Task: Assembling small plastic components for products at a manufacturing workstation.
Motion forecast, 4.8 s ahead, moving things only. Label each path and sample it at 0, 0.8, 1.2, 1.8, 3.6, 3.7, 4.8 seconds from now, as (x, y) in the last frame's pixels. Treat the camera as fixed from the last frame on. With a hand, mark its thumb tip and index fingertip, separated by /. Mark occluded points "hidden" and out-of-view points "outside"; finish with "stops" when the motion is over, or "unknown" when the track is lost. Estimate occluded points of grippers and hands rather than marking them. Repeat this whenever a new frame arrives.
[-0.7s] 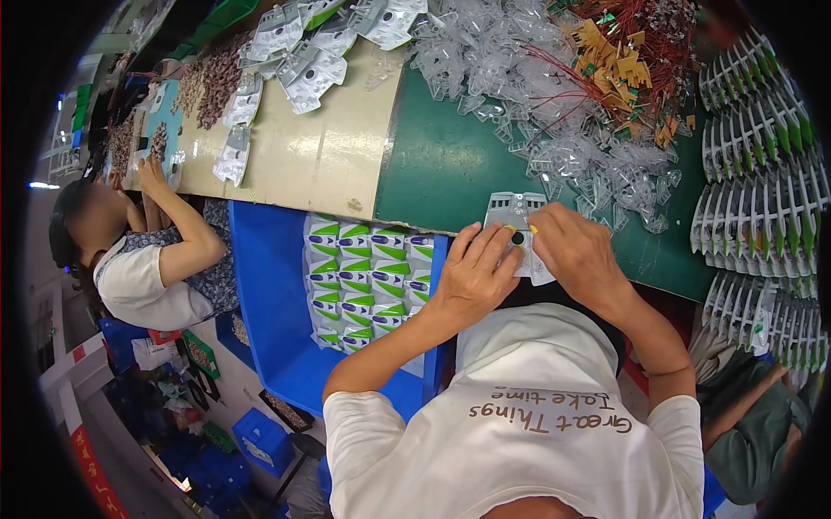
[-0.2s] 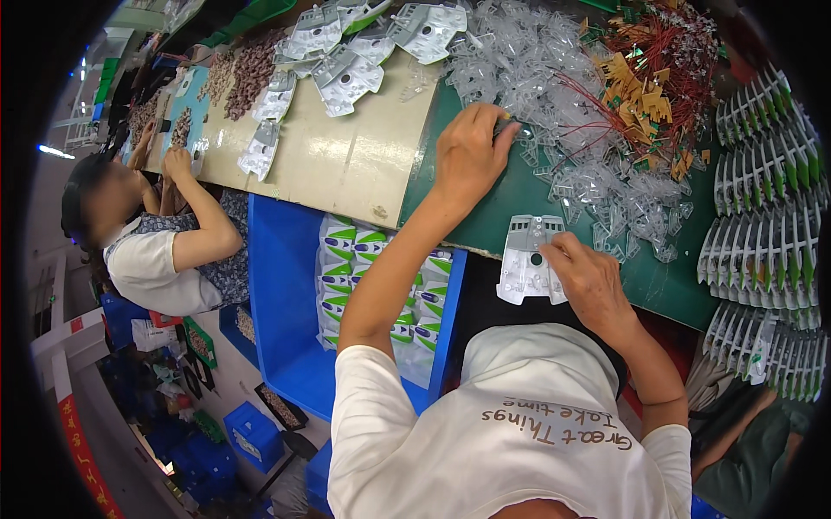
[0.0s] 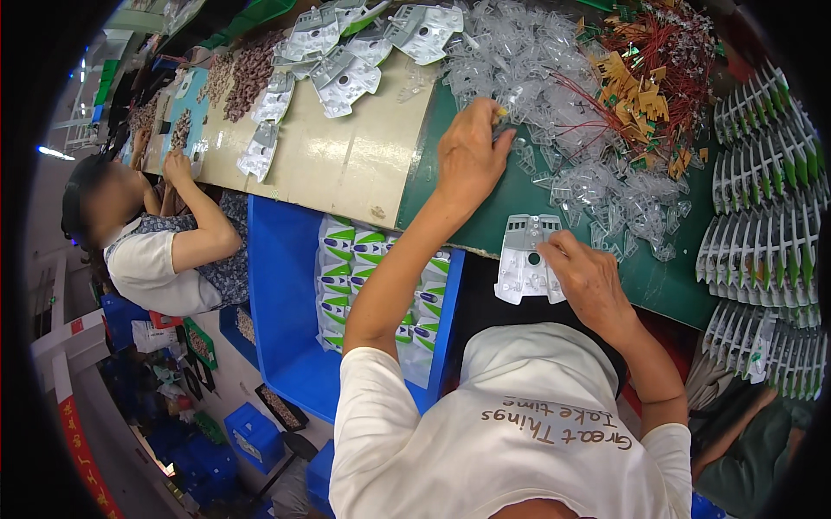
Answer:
white and grey plastic housing: (532, 258) (539, 261) (539, 260) (540, 263) (699, 326) (717, 339) (771, 355)
clear plastic insert: (503, 115) (537, 244) (555, 257) (543, 265) hidden hidden hidden
left hand: (510, 132)/(495, 122) (519, 261)/(531, 243) (525, 258)/(532, 236) (521, 261)/(556, 224) (531, 217)/(541, 198) (540, 221)/(550, 203) (568, 248)/(575, 236)
right hand: (561, 267)/(550, 250) (560, 259)/(555, 247) (563, 268)/(565, 250) (573, 292)/(560, 274) (712, 370)/(708, 373) (724, 378)/(717, 382) (672, 194)/(675, 184)

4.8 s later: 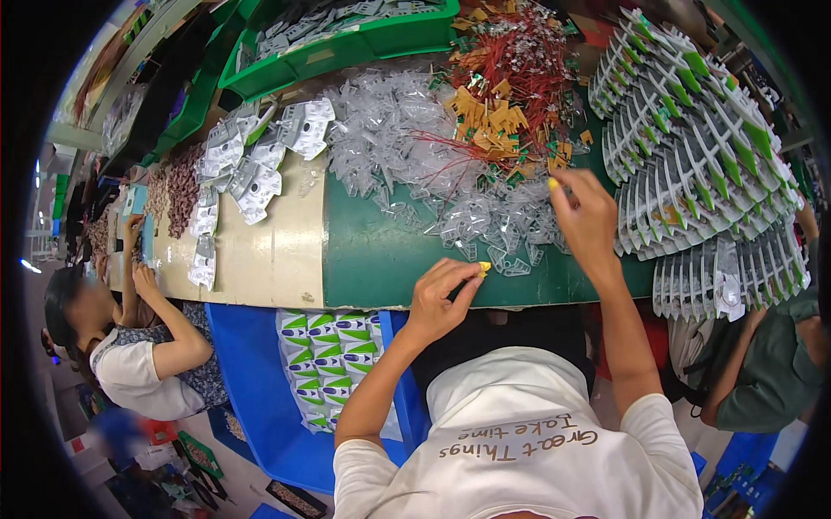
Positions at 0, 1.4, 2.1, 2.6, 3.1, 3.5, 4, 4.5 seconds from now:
white and grey plastic housing: (255, 186) (255, 186) (255, 186) (255, 186) (255, 186) (255, 186) (271, 200) (426, 295)
small wired electronic component: hidden hidden (484, 236) (476, 250) (479, 257) (434, 259) hidden hidden
left hand: (476, 279)/(478, 267) (485, 280)/(485, 273) (461, 254)/(456, 228) (467, 257)/(461, 245) (473, 268)/(466, 257) (417, 256)/(418, 232) (290, 224)/(286, 209) (443, 329)/(441, 313)
right hand: (556, 192)/(556, 181) (490, 177)/(486, 167) (502, 242)/(494, 232) (489, 259)/(481, 246) (486, 262)/(478, 257) (453, 263)/(443, 259) (489, 262)/(485, 259) (465, 283)/(457, 276)

